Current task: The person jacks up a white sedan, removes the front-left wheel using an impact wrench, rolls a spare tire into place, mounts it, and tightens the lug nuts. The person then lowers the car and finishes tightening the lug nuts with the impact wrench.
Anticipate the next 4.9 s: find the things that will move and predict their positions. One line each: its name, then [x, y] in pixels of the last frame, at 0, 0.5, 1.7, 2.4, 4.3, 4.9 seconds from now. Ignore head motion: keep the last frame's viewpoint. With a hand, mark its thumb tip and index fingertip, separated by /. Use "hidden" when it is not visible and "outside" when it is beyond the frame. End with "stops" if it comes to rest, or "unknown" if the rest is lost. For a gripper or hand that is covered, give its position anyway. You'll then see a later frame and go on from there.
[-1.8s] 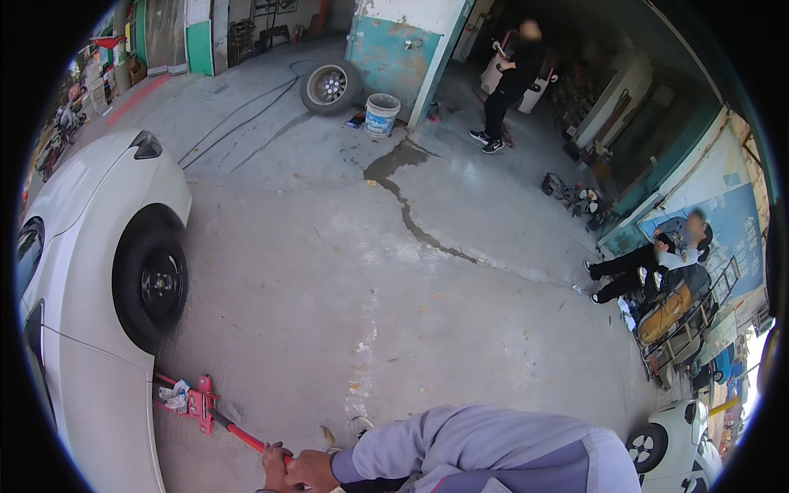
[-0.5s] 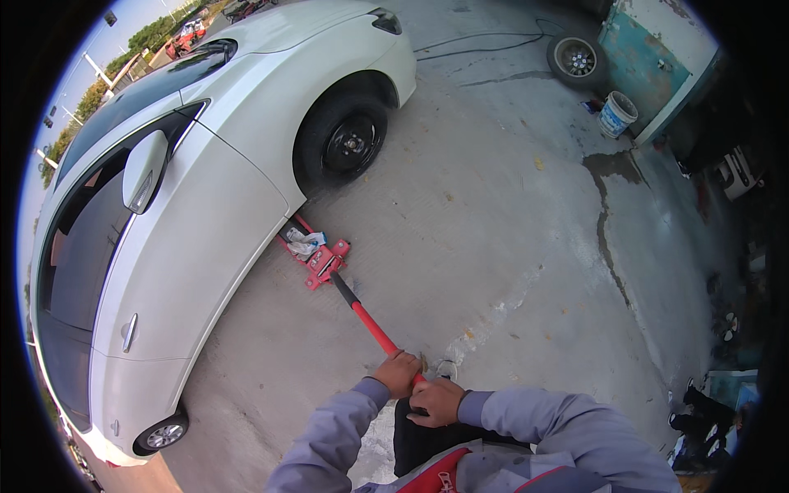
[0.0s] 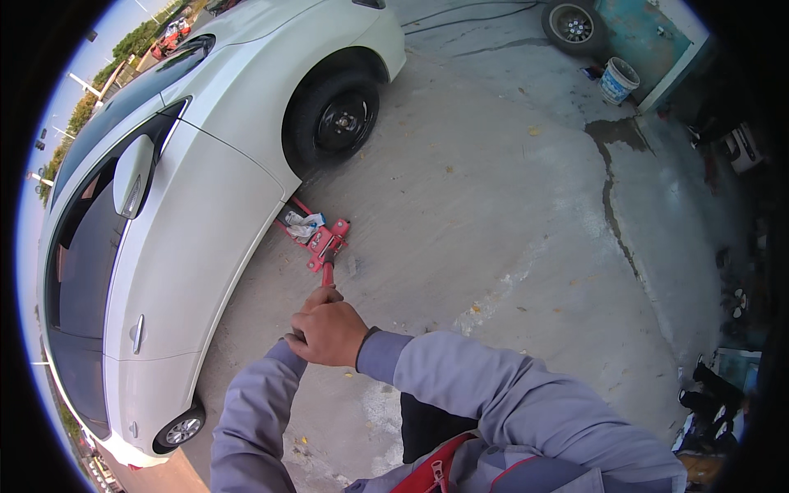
red floor jack handle: [328, 279] [366, 304] [381, 306] [345, 301] [369, 305] [338, 292]
left hand: [338, 322]/[336, 305] [413, 365]/[414, 350] [444, 375]/[446, 358] [388, 335]/[384, 324] [423, 363]/[426, 353] [353, 334]/[351, 314]
right hand: [294, 336]/[305, 324] [411, 402]/[417, 392] [453, 406]/[462, 396] [355, 374]/[368, 367] [426, 401]/[435, 394] [317, 353]/[331, 353]

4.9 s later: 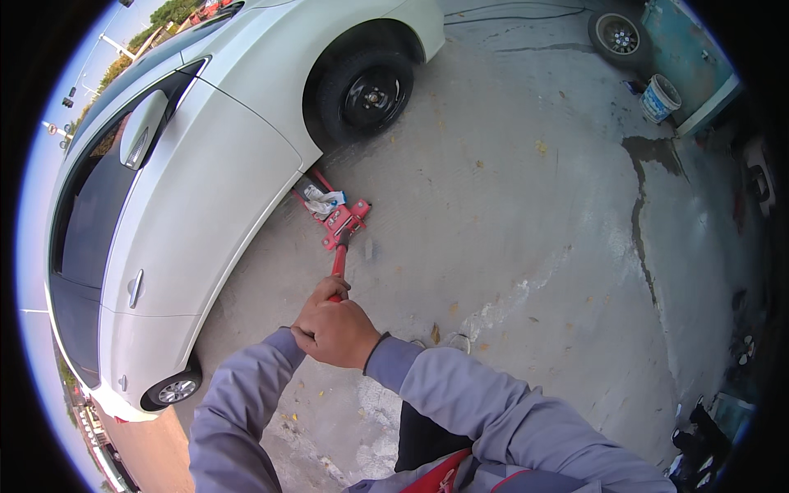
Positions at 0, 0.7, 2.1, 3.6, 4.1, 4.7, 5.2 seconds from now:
red floor jack handle: [338, 270] [382, 294] [320, 269] hidden hidden hidden hidden
left hand: [348, 318]/[349, 296] [427, 371]/[434, 355] [326, 293]/[303, 279] [586, 145]/[570, 142] [676, 124]/[668, 120] unknown
right hand: [303, 332]/[319, 336] [427, 403]/[437, 399] [504, 332]/[506, 314] [670, 293]/[667, 292] [717, 219]/[714, 228] [721, 234]/[720, 240] [737, 195]/[737, 202]

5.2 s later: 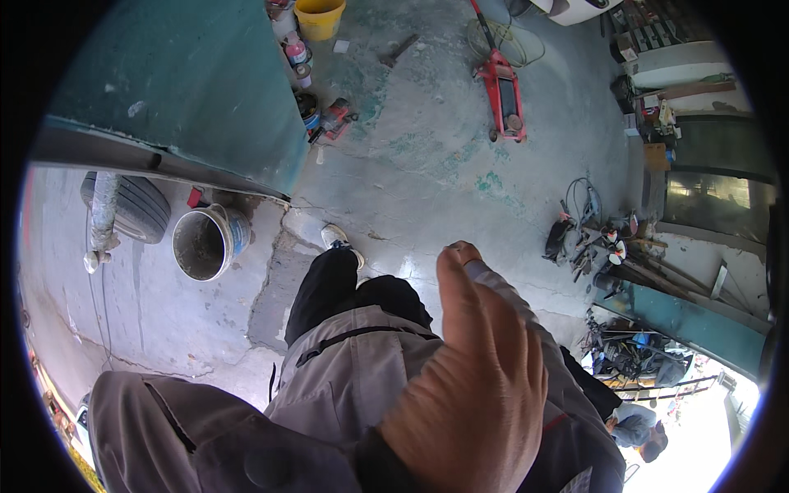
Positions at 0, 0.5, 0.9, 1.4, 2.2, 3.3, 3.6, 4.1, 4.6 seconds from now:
red and gray cordless impact wrench: [334, 120] [334, 120] [334, 120] [339, 125] [487, 188] [220, 341] [208, 407] [208, 441] [210, 465]
right hand: [440, 253]/[449, 254] [397, 175]/[406, 177] [342, 132]/[338, 124] [334, 132]/[336, 132] [487, 200]/[501, 178] [222, 344]/[215, 330] [204, 411]/[199, 394] [226, 438]/[221, 423] [213, 468]/[200, 457]

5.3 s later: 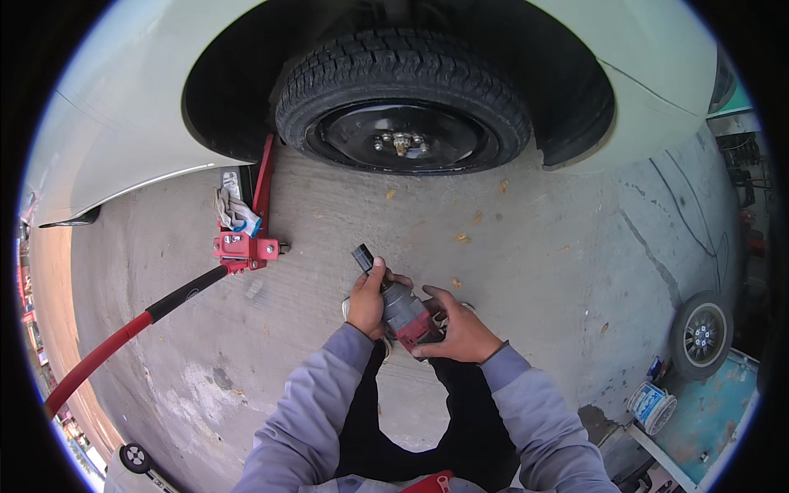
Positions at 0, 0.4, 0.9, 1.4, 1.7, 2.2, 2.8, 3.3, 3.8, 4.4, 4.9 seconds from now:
red and gray cordless impact wrench: [409, 317] [417, 249] [437, 230] [431, 230] [425, 224] [429, 209] [428, 208] [423, 219] [403, 205] [392, 200] [391, 202]
left hand: [376, 259]/[393, 277] [387, 193]/[399, 210] [414, 176]/[428, 192] [426, 185]/[433, 194] [429, 185]/[433, 186] [433, 170]/[439, 168] [433, 165]/[437, 168] [418, 163]/[428, 167] [387, 148]/[410, 146] [388, 145]/[396, 148] [389, 144]/[402, 143]
right hand: [417, 356]/[430, 294] [432, 298]/[429, 237] [433, 245]/[441, 220] [438, 241]/[449, 203] [436, 235]/[446, 198] [442, 219]/[452, 186] [434, 222]/[448, 187] [431, 237]/[444, 199] [410, 220]/[424, 179] [393, 218]/[408, 186] [393, 220]/[408, 191]

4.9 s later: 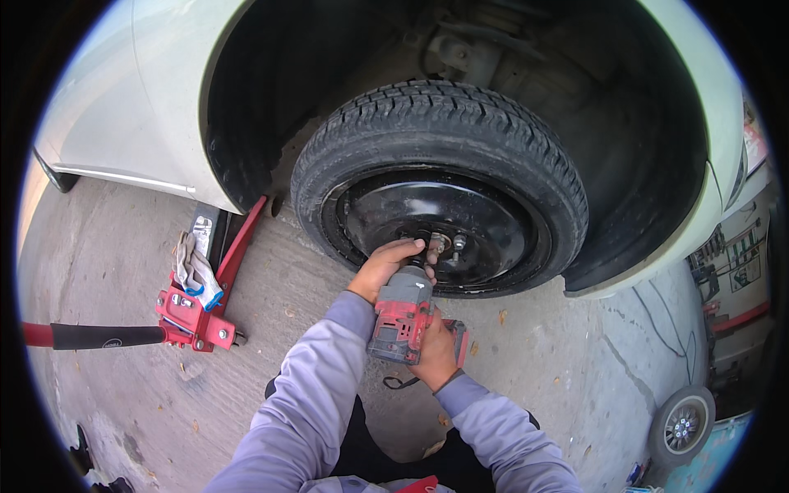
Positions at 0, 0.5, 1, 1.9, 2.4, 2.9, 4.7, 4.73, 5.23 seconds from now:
red and gray cordless impact wrench: [403, 317] [407, 338] [406, 360] [393, 324] [391, 321] [392, 321] [442, 332] [442, 333] [440, 350]
left hand: [423, 243]/[435, 246] [410, 241]/[428, 249] [384, 274]/[392, 280] [406, 255]/[407, 270] [413, 258]/[411, 266] [412, 265]/[411, 270] [459, 254]/[467, 268] [457, 252]/[466, 266] [405, 292]/[408, 298]
right hand: [396, 340]/[423, 307] [403, 358]/[426, 315] [411, 386]/[422, 345] [396, 339]/[420, 300] [388, 345]/[412, 308] [392, 342]/[415, 306] [432, 348]/[453, 320] [432, 349]/[453, 321] [434, 382]/[434, 363]

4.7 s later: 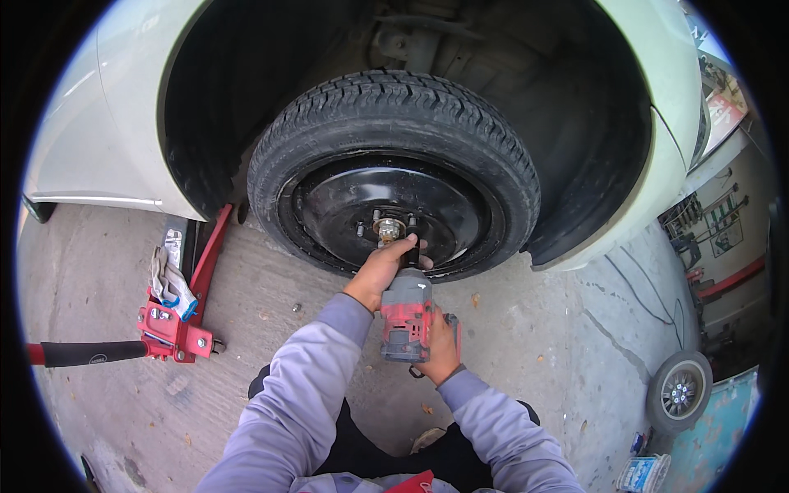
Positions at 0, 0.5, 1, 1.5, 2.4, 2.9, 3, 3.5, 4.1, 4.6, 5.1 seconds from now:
red and gray cordless impact wrench: [408, 318] [411, 336] [393, 319] [382, 325] [379, 319] [381, 339] [383, 345] [376, 366] [393, 401] [393, 388] [392, 384]
handful of silver lug nuts: hidden hidden hidden hidden hidden hidden hidden [289, 327] hidden hidden [221, 421]
left hand: [413, 236]/[424, 249] [371, 283]/[375, 289] [370, 263]/[381, 281] [391, 271]/[377, 283] [388, 257]/[383, 264] [373, 262]/[378, 272] [367, 279]/[370, 289] [301, 322]/[291, 329] [292, 312]/[279, 322] [199, 362]/[198, 367] [230, 421]/[211, 420]
right hand: [401, 336]/[419, 305] [405, 368]/[404, 349] [398, 340]/[415, 302] [389, 338]/[403, 299] [386, 338]/[398, 306] [388, 358]/[397, 317] [389, 364]/[393, 327] [394, 379]/[392, 358] [409, 404]/[397, 387] [401, 384]/[398, 371] [397, 387]/[399, 364]

